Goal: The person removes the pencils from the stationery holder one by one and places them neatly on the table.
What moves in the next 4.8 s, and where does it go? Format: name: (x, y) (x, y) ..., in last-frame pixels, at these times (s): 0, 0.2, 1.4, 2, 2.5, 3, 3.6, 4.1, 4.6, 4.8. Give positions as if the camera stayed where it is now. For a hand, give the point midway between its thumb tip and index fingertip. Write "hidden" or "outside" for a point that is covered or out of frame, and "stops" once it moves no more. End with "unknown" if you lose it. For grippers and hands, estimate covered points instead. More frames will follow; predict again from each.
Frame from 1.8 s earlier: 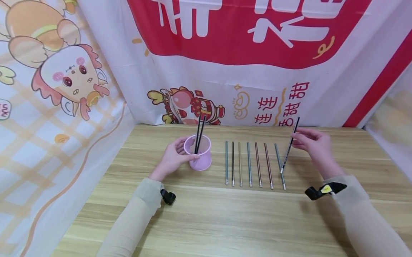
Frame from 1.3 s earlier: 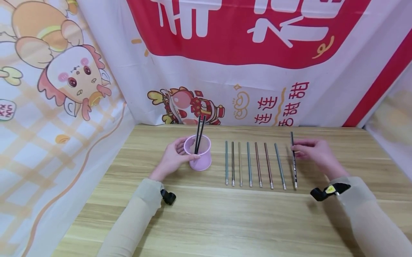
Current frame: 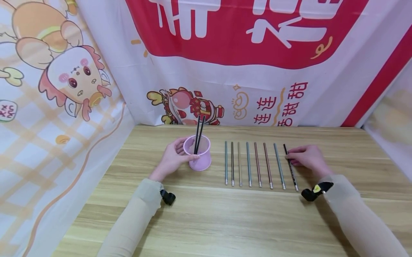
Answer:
black pencil with white markings: (291, 167) (291, 167) (286, 160) stops
right hand: (283, 153) (283, 153) (288, 132) (253, 131) (224, 127) (205, 128) (199, 128) stops

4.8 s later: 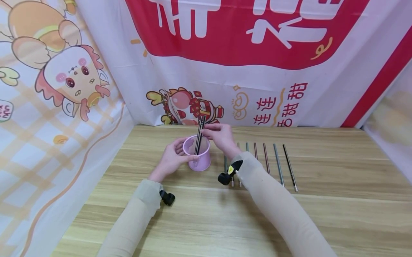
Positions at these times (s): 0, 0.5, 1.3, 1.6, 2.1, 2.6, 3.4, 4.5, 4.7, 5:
plain black pencil: (201, 135) (203, 133) (217, 120) (228, 119) (247, 122) (263, 128) (290, 140) (303, 164) stops
right hand: (199, 128) (202, 126) (220, 107) (231, 106) (249, 109) (264, 115) (292, 125) (296, 147) (295, 149) (294, 150)

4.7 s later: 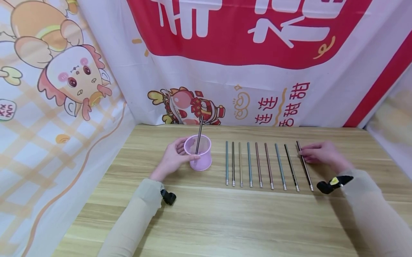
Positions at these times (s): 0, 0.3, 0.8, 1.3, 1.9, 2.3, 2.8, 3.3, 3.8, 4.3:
right hand: (296, 149) (295, 150) (294, 152) (294, 153) (296, 151) (303, 138) (291, 125) (254, 135) (230, 132) (209, 133)

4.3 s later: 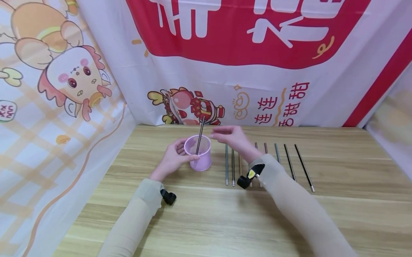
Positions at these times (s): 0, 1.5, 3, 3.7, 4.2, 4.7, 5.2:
black and silver striped pencil: (200, 135) (203, 133) (252, 116) (273, 119) (291, 123) (310, 135) (320, 145)
right hand: (208, 133) (202, 126) (255, 106) (275, 109) (293, 111) (308, 122) (318, 131)

